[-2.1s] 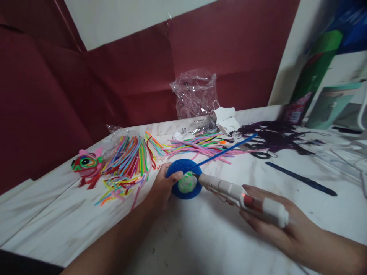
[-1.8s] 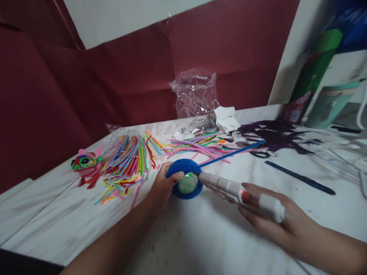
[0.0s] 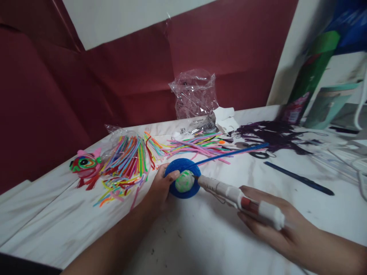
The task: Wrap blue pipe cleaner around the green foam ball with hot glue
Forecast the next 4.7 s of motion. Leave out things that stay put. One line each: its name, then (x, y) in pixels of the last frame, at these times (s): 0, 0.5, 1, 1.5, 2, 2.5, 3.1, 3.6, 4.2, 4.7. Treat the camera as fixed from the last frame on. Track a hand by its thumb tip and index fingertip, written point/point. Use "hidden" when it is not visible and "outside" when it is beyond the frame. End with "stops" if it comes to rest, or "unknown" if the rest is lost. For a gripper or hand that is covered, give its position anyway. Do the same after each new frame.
green foam ball wrapped in blue pipe cleaner: (183, 178) (173, 172) (179, 176) (183, 176) (187, 175) (185, 175) (186, 176) (186, 176) stops
white hot glue gun: (239, 201) (229, 191) (226, 210) stops
left hand: (179, 170)/(176, 164) (168, 165)/(166, 159) (178, 172)/(169, 164) (184, 175)/(173, 164) (188, 179)/(173, 166) (189, 180)/(173, 164) (187, 178)/(172, 166) (188, 179)/(174, 165) (187, 177)/(172, 165) (189, 179)/(174, 168)
right hand: (242, 212)/(244, 218) (237, 196)/(236, 198) (224, 185)/(214, 180) (201, 176)/(202, 182) (200, 175)/(202, 180) (203, 174)/(204, 180) (201, 175)/(202, 179) (201, 176)/(203, 182) (201, 178)/(202, 183) (202, 179)/(203, 185)

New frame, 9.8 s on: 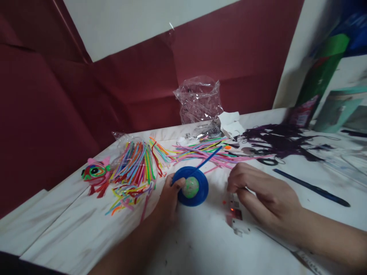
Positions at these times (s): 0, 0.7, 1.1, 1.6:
white hot glue gun: (236, 210) (236, 210) (236, 210) (253, 229)
right hand: (239, 182)/(234, 199) (252, 202)/(255, 197) (264, 222)/(256, 219) (260, 238)/(255, 246)

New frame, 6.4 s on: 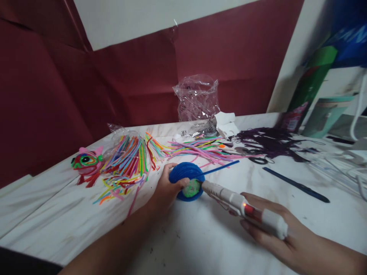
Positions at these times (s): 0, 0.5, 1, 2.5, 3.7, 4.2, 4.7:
left hand: (189, 179)/(179, 167) (189, 179)/(178, 167) (189, 178)/(178, 167) (175, 171)/(178, 163) (187, 176)/(181, 167) stops

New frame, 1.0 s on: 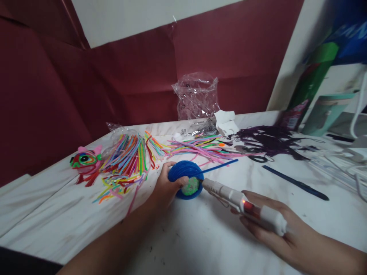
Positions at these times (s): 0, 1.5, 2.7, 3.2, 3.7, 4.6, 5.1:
left hand: (188, 177)/(177, 166) (174, 169)/(178, 162) (186, 175)/(181, 166) (188, 176)/(181, 166) (188, 177)/(180, 166) (185, 174)/(178, 165) (185, 173)/(178, 165)

